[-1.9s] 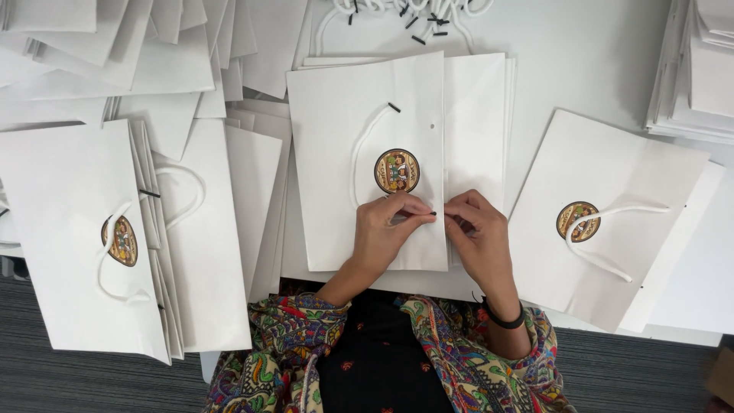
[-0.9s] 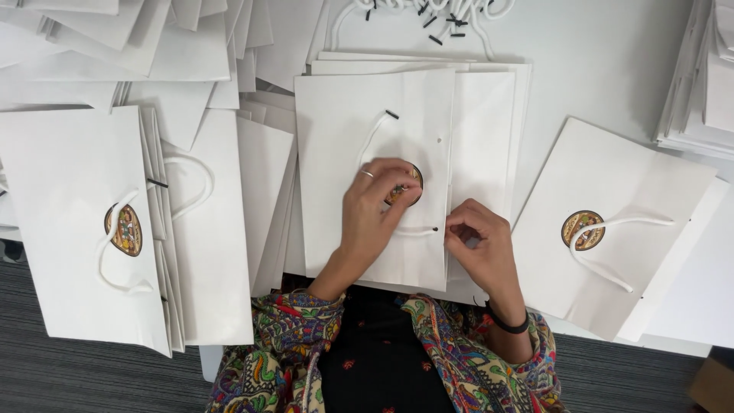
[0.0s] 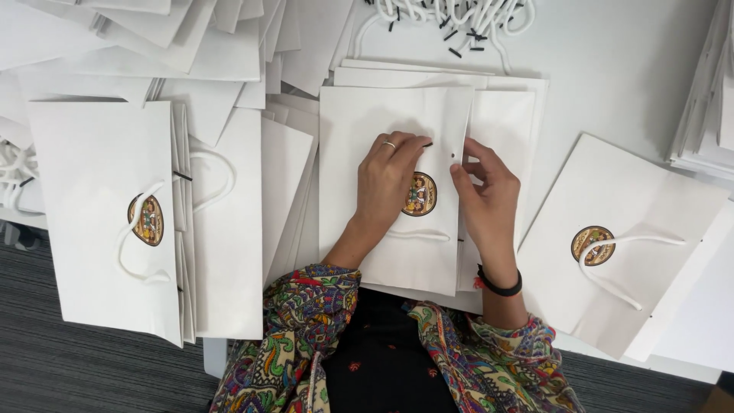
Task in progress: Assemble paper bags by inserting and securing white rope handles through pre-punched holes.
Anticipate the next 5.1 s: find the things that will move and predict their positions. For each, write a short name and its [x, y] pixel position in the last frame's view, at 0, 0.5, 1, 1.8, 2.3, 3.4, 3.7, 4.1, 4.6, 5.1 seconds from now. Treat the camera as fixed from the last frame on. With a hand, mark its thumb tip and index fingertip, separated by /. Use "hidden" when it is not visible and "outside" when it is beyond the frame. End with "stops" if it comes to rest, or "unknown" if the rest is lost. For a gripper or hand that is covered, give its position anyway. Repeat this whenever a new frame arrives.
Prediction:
white paper bag with round logo: [393, 189] [388, 184] [388, 183] [386, 182] [387, 182] [393, 182] [393, 180] [382, 182] [355, 169] [355, 169]
white paper bag with logo and rope handles: [619, 243] [619, 243] [619, 243] [619, 243] [619, 243] [619, 243] [619, 243] [622, 244] [590, 156] [124, 254]
white rope handle with black tips: [392, 233] [393, 239] [391, 238] [388, 237] [388, 236] [386, 173] [387, 175] [383, 184] [376, 144] [376, 144]
left hand: [416, 152]/[425, 137] [434, 165]/[440, 154] [432, 157]/[429, 145] [431, 162]/[415, 161] [434, 164]/[428, 160] [381, 140]/[381, 135] [376, 141]/[379, 139] [382, 142]/[386, 138] [421, 226]/[429, 163] [395, 166]/[445, 178]
right hand: [453, 167]/[460, 140] [447, 169]/[451, 143] [447, 171]/[451, 144] [457, 167]/[448, 151] [454, 169]/[451, 151] [665, 248]/[702, 241] [648, 275]/[697, 273] [684, 288]/[714, 277] outside [232, 232]/[213, 235]

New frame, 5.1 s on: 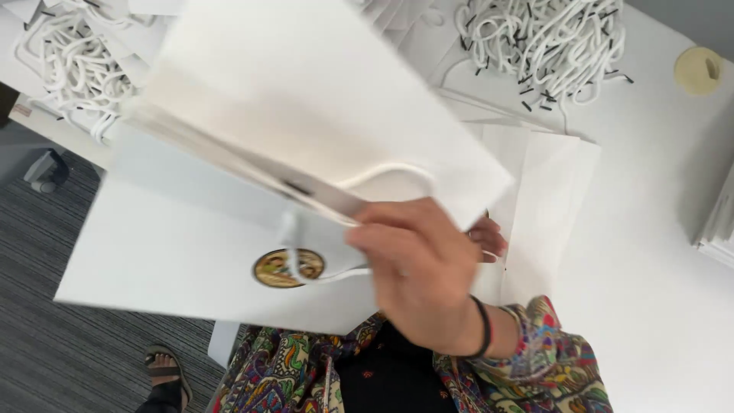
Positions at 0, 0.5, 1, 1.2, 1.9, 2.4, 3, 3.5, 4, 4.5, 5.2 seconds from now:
white paper bag with round logo: [487, 195] [487, 195] [487, 195] [487, 195] [438, 225] [471, 227] [470, 211] stops
white paper bag with logo and rope handles: [258, 229] [229, 189] [234, 213] stops
white rope handle with black tips: [443, 186] [443, 186] [443, 186] [443, 186] [455, 191] [461, 161] stops
white rope handle with black tips: hidden hidden hidden hidden hidden hidden [576, 103] [548, 159] [525, 184] [528, 192] [517, 196]
left hand: [444, 209]/[488, 229] [436, 197]/[482, 220] [441, 221]/[487, 237] [486, 268]/[488, 252] [472, 260]/[466, 206] [476, 248]/[474, 202] [477, 211]/[473, 173] [488, 230]/[467, 174] [484, 235]/[466, 178] [482, 236]/[469, 180] [458, 239]/[465, 246]
right hand: [365, 230]/[364, 228] [247, 131]/[238, 118] [379, 238]/[380, 207] [538, 234]/[542, 222] [458, 275]/[456, 248] [492, 238]/[521, 193] [573, 115]/[572, 96] [521, 220]/[517, 208] [498, 250]/[501, 235] [497, 259]/[503, 241] [495, 267]/[521, 233]

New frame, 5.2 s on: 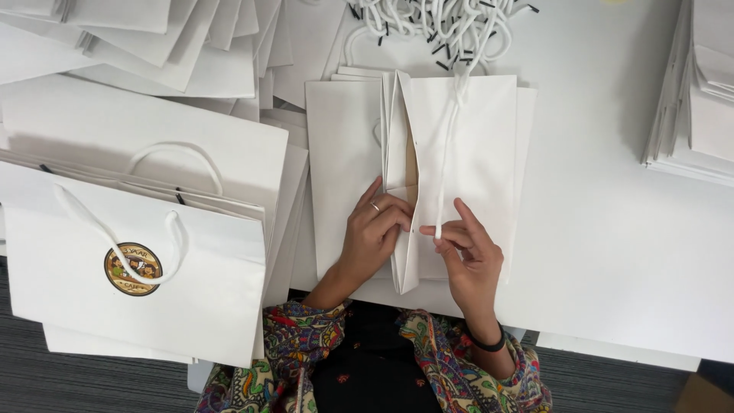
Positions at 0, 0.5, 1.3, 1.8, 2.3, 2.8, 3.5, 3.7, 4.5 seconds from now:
white rope handle with black tips: [446, 158] [443, 158] [433, 144] [427, 142] [488, 190] [460, 214] [440, 163] [433, 161] [422, 145]
left hand: [395, 217]/[402, 224] [409, 234]/[411, 235] [392, 229]/[388, 229] [390, 214]/[379, 210] [394, 188]/[389, 141] [411, 166]/[400, 126] [411, 162]/[402, 124] [410, 160]/[402, 123] [412, 153]/[411, 130]
right hand: [438, 239]/[457, 199] [431, 235]/[464, 196] [410, 213]/[412, 183] [429, 190]/[432, 166] [532, 139]/[530, 124] [452, 177]/[465, 154] [441, 166]/[445, 159] [432, 163]/[437, 153] [435, 148]/[424, 132]

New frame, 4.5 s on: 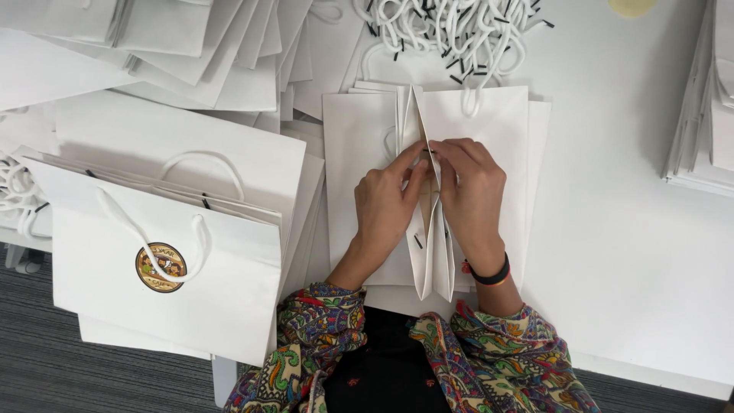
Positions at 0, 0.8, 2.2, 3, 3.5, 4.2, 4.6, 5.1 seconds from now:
white paper bag with round logo: [424, 193] [443, 193] [484, 151] hidden hidden hidden hidden hidden
white rope handle with black tips: [387, 141] [387, 141] [440, 167] hidden hidden hidden hidden hidden
left hand: [424, 162]/[423, 140] [442, 191]/[439, 176] [349, 280]/[393, 254] [368, 243]/[425, 243] [433, 234]/[445, 238] [463, 240]/[467, 229] [460, 238]/[465, 228] [447, 142]/[465, 153]
right hand: [447, 157]/[435, 142] [457, 193]/[458, 168] [589, 218]/[604, 175] outside [584, 165]/[629, 121] [597, 175]/[601, 168] [464, 107]/[473, 77] [464, 167]/[469, 161]

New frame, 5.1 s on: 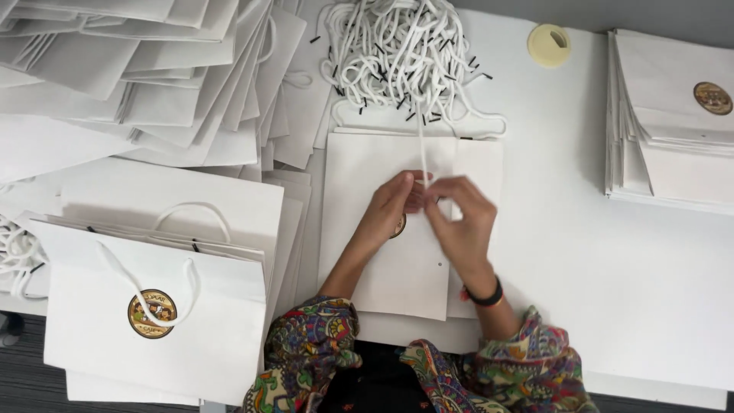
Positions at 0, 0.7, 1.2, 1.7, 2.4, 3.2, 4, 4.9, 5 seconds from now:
white rope handle with black tips: [423, 155] [409, 291] [409, 247] [403, 244] [400, 239] [418, 188] [409, 240] stops
left hand: [410, 177]/[429, 185] [379, 165]/[396, 179] [411, 180]/[422, 186] [411, 182]/[420, 183] [412, 189]/[416, 180] [423, 187]/[424, 180] [426, 190]/[426, 186] [430, 193]/[425, 186] [426, 189]/[424, 183]
right hand: [427, 197]/[430, 191] [452, 390]/[450, 392] [445, 190]/[430, 166] [468, 135]/[467, 117] [437, 182]/[434, 161] [433, 189]/[436, 179] [441, 192]/[439, 181] [434, 196]/[434, 186] [435, 196]/[435, 187]

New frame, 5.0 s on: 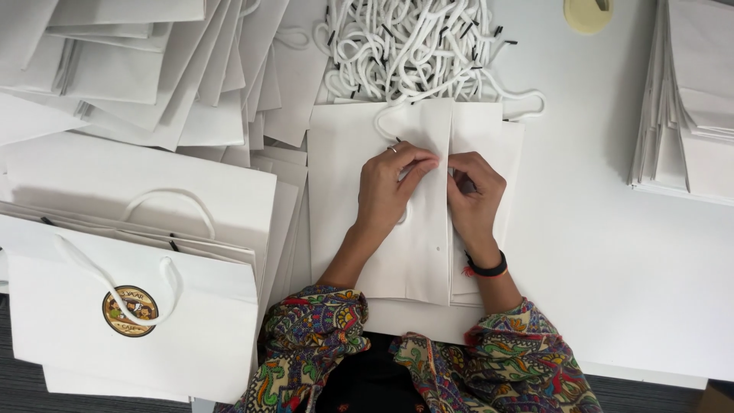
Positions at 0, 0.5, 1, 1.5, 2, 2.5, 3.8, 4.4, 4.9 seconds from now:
white rope handle with black tips: [404, 216] [399, 214] [399, 214] [399, 214] [391, 215] [392, 192] [396, 203] stops
left hand: [433, 162]/[432, 155] [395, 146]/[400, 125] [390, 147]/[389, 140] [381, 129]/[375, 127] [393, 168]/[388, 159] [375, 145]/[367, 148] [425, 242]/[428, 235] [425, 248]/[428, 246] [434, 250]/[424, 245]
right hand: [442, 170]/[443, 160] [450, 168]/[447, 162] [455, 163]/[451, 157] [457, 159]/[455, 155] [445, 159]/[446, 149] [447, 158]/[449, 155] [449, 240]/[452, 217] [447, 241]/[444, 223] [440, 245]/[436, 243]

